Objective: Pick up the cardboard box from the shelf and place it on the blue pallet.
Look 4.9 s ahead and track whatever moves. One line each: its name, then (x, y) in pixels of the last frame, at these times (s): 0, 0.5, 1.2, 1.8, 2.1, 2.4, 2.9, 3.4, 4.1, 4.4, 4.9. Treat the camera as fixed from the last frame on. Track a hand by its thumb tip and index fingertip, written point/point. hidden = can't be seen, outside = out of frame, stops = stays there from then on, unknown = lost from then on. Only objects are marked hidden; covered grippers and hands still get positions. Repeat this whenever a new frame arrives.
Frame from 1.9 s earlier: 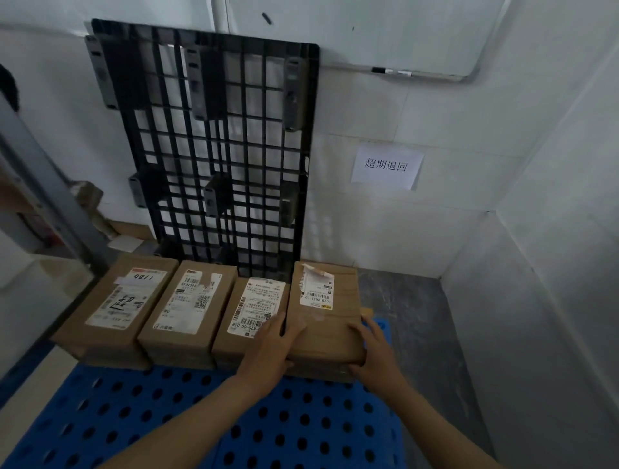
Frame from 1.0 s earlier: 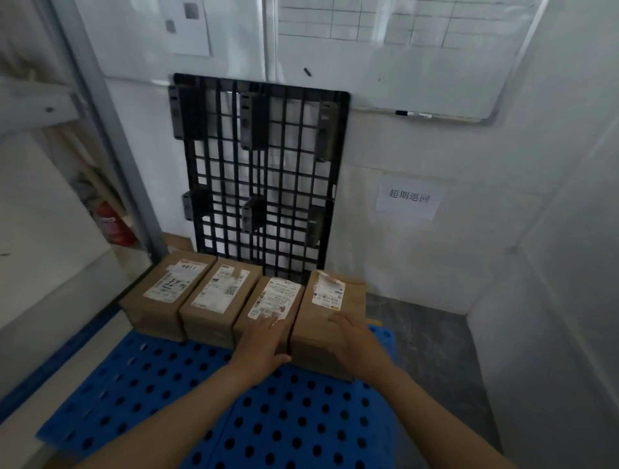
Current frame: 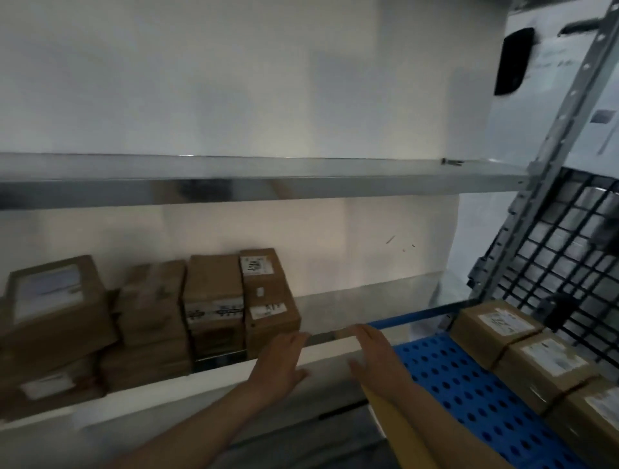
cardboard box with pale blue and white label: (56, 309) (56, 309) (50, 305) outside outside outside outside outside outside outside outside
left hand: (315, 366)/(310, 326) (74, 392)/(71, 340) (52, 338)/(31, 286) outside outside outside outside/(281, 428) outside outside outside outside
right hand: (345, 355)/(344, 325) (123, 357)/(119, 319) (79, 331)/(68, 279) (4, 364)/(23, 302) outside/(3, 312) outside/(50, 312) outside/(348, 459) outside outside outside outside

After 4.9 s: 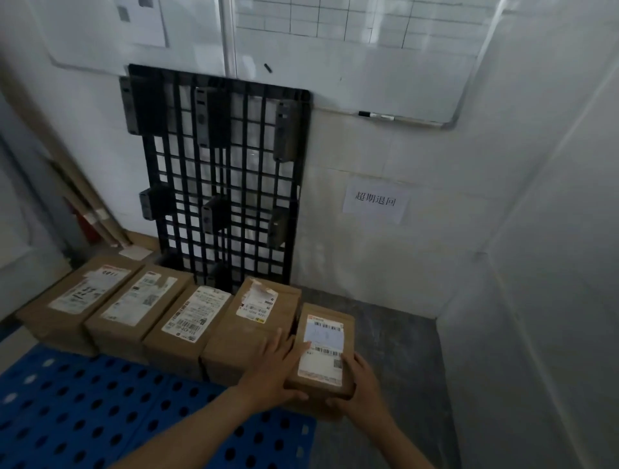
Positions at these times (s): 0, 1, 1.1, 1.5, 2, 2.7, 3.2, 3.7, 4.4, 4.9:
left hand: (309, 392)/(308, 334) (280, 351)/(272, 318) (258, 352)/(251, 318) (71, 461)/(41, 420) unknown
right hand: (323, 399)/(343, 346) (314, 344)/(320, 312) (294, 340)/(301, 307) (110, 441)/(107, 392) unknown

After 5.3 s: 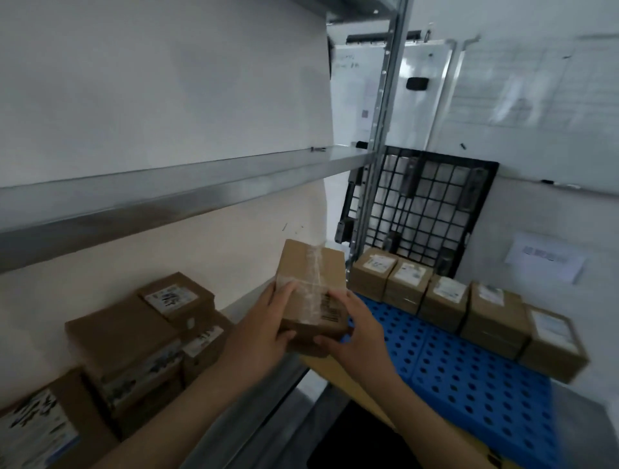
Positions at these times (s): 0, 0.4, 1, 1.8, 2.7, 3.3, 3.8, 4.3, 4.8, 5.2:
cardboard box with clear tape on top: (309, 293) (373, 296) (359, 295) (353, 291) stops
plain-topped cardboard box with side label: (124, 350) (124, 350) (124, 350) (124, 350) (124, 350) (129, 345) (128, 344) (89, 334) (188, 292) (315, 289)
left hand: (295, 326)/(295, 275) (363, 316)/(367, 281) (345, 304)/(353, 283) (342, 295)/(348, 281) (230, 361)/(218, 330) (126, 384)/(92, 353) (126, 383)/(96, 338) (85, 377)/(47, 331) (182, 332)/(164, 282) (309, 318)/(304, 276)
right hand: (311, 336)/(324, 288) (377, 323)/(384, 292) (356, 300)/(365, 288) (354, 298)/(363, 284) (289, 342)/(282, 320) (173, 358)/(171, 329) (156, 368)/(154, 325) (117, 360)/(117, 320) (209, 327)/(215, 285) (326, 319)/(334, 279)

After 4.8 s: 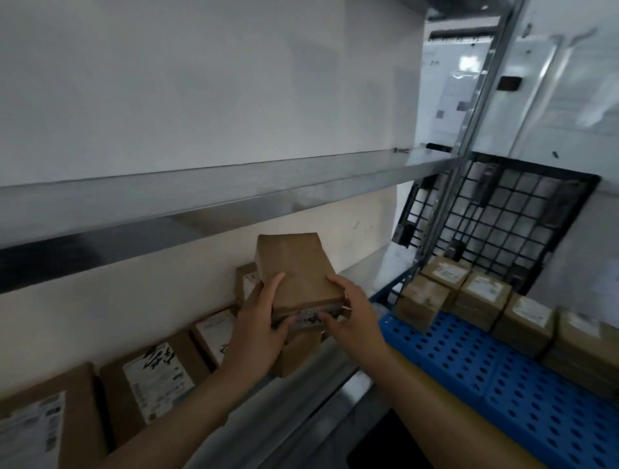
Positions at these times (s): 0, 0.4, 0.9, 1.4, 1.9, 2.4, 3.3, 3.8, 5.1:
plain-topped cardboard box with side label: (298, 278) (412, 290) (495, 316) (478, 321) (461, 317) stops
small cardboard box with handwritten label: (248, 283) (248, 283) (248, 283) (248, 283) (248, 283) (248, 283) (248, 283) (268, 288) (436, 311)
left hand: (296, 312)/(284, 266) (403, 318)/(404, 277) (483, 338)/(484, 306) (463, 331)/(471, 311) (444, 321)/(454, 305) (441, 312)/(453, 302) (354, 295)/(348, 268) (280, 307)/(254, 283) (429, 336)/(428, 301)
right hand: (317, 312)/(326, 275) (420, 322)/(431, 284) (497, 340)/(510, 310) (472, 337)/(492, 321) (460, 339)/(473, 323) (460, 332)/(473, 317) (382, 307)/(376, 283) (285, 299)/(280, 284) (449, 341)/(453, 310)

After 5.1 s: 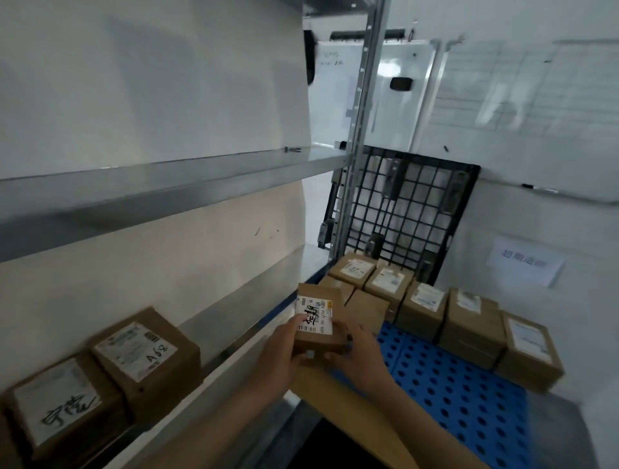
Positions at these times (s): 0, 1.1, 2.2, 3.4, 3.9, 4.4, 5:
small cardboard box with handwritten label: (320, 318) (412, 322) (401, 322) hidden hidden hidden hidden
left hand: (307, 350)/(305, 311) (397, 339)/(399, 316) (386, 336)/(393, 315) outside unknown
right hand: (326, 352)/(331, 317) (410, 351)/(415, 330) (400, 345)/(409, 325) outside unknown

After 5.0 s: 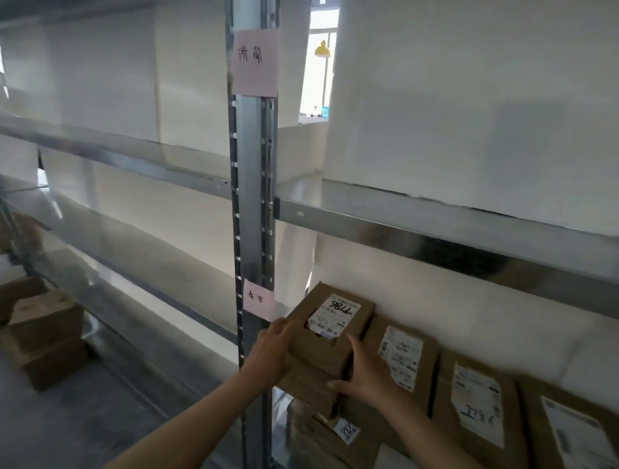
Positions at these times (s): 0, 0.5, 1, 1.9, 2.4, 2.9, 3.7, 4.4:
cardboard box marked 7786: (324, 340) (319, 340) (310, 334) outside hidden hidden hidden hidden
left hand: (296, 357)/(303, 319) (290, 352)/(299, 321) (288, 354)/(292, 312) outside unknown
right hand: (322, 383)/(345, 326) (303, 372)/(329, 329) (301, 364)/(329, 323) outside unknown

